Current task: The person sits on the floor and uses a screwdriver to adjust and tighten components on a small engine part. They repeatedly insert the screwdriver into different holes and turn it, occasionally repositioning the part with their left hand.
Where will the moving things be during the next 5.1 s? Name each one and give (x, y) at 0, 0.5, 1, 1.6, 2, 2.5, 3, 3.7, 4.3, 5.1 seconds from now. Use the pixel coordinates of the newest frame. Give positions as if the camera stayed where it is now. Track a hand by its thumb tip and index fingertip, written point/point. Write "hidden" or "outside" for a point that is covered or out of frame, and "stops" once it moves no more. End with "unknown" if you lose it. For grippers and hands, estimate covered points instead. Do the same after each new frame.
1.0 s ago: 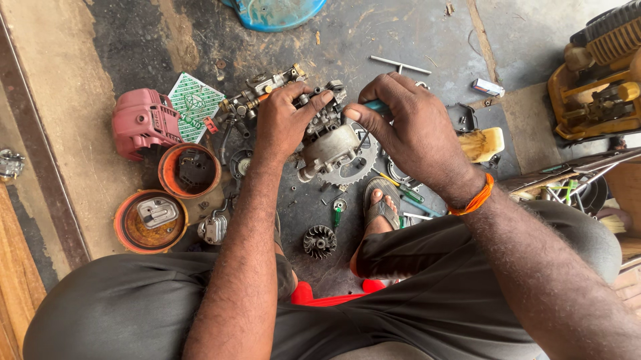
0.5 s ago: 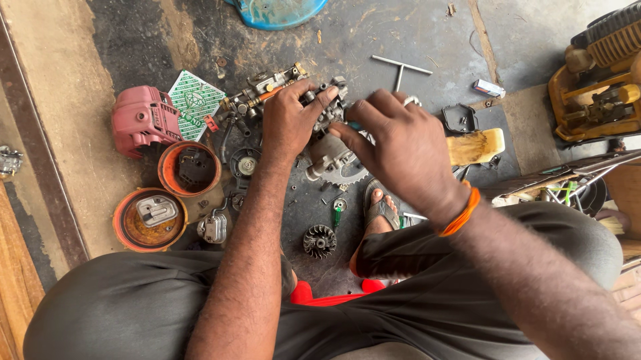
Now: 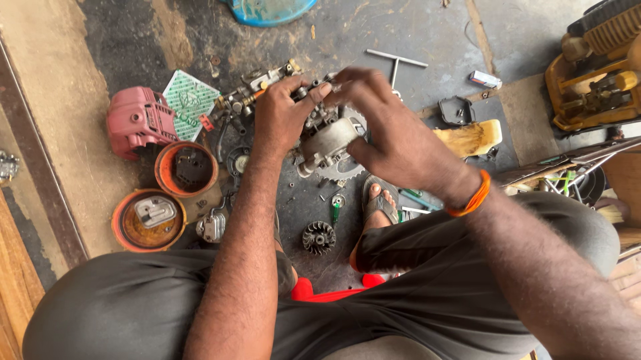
small grey metal engine block: (324, 130) (335, 139) (335, 141) (297, 131) (293, 134) (293, 134) (282, 139) (314, 140) (331, 141) (353, 139)
teal-handled screwdriver: (390, 113) (442, 105) hidden hidden hidden hidden hidden hidden hidden hidden
left hand: (331, 87)/(311, 88) (336, 98)/(314, 93) (326, 108)/(307, 103) (291, 105)/(272, 96) (283, 113)/(271, 113) (284, 111)/(273, 107) (272, 112)/(263, 116) (310, 112)/(296, 112) (328, 112)/(306, 104) (346, 112)/(333, 99)
right hand: (359, 139)/(331, 102) (452, 35)/(433, 44) (529, 193)/(518, 192) (443, 227)/(447, 229) (418, 242)/(420, 242) (425, 235)/(424, 232) (517, 193)/(516, 195) (493, 198)/(508, 193) (506, 190)/(508, 194) (609, 152)/(602, 139)

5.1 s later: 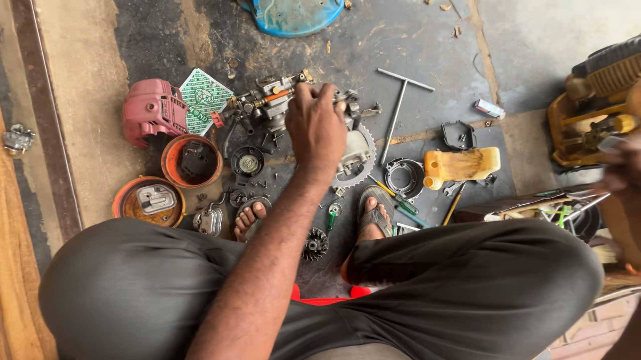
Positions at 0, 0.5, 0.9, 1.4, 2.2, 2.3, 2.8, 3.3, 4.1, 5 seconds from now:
small grey metal engine block: (348, 135) (351, 138) (353, 141) (353, 144) (356, 146) (357, 145) (357, 143) (354, 141) (342, 130) (356, 154)
small metal hand tool: (611, 145) (390, 169) (371, 172) (368, 168) (364, 164) (365, 164) (367, 162) hidden hidden hidden
left hand: (344, 106)/(332, 93) (348, 110)/(338, 97) (348, 109)/(337, 95) (348, 110)/(338, 99) (352, 109)/(340, 99) (353, 110)/(341, 100) (354, 109)/(343, 98) (359, 106)/(349, 94) (340, 101)/(322, 97) (386, 126)/(359, 118)
right hand: (598, 165)/(593, 153) (391, 167)/(387, 172) (378, 166)/(376, 172) (375, 168)/(377, 173) (373, 174)/(375, 168) (379, 177)/(374, 165) (392, 177)/(378, 164) (397, 179)/(377, 162) (341, 158)/(365, 121) (388, 146)/(372, 171)

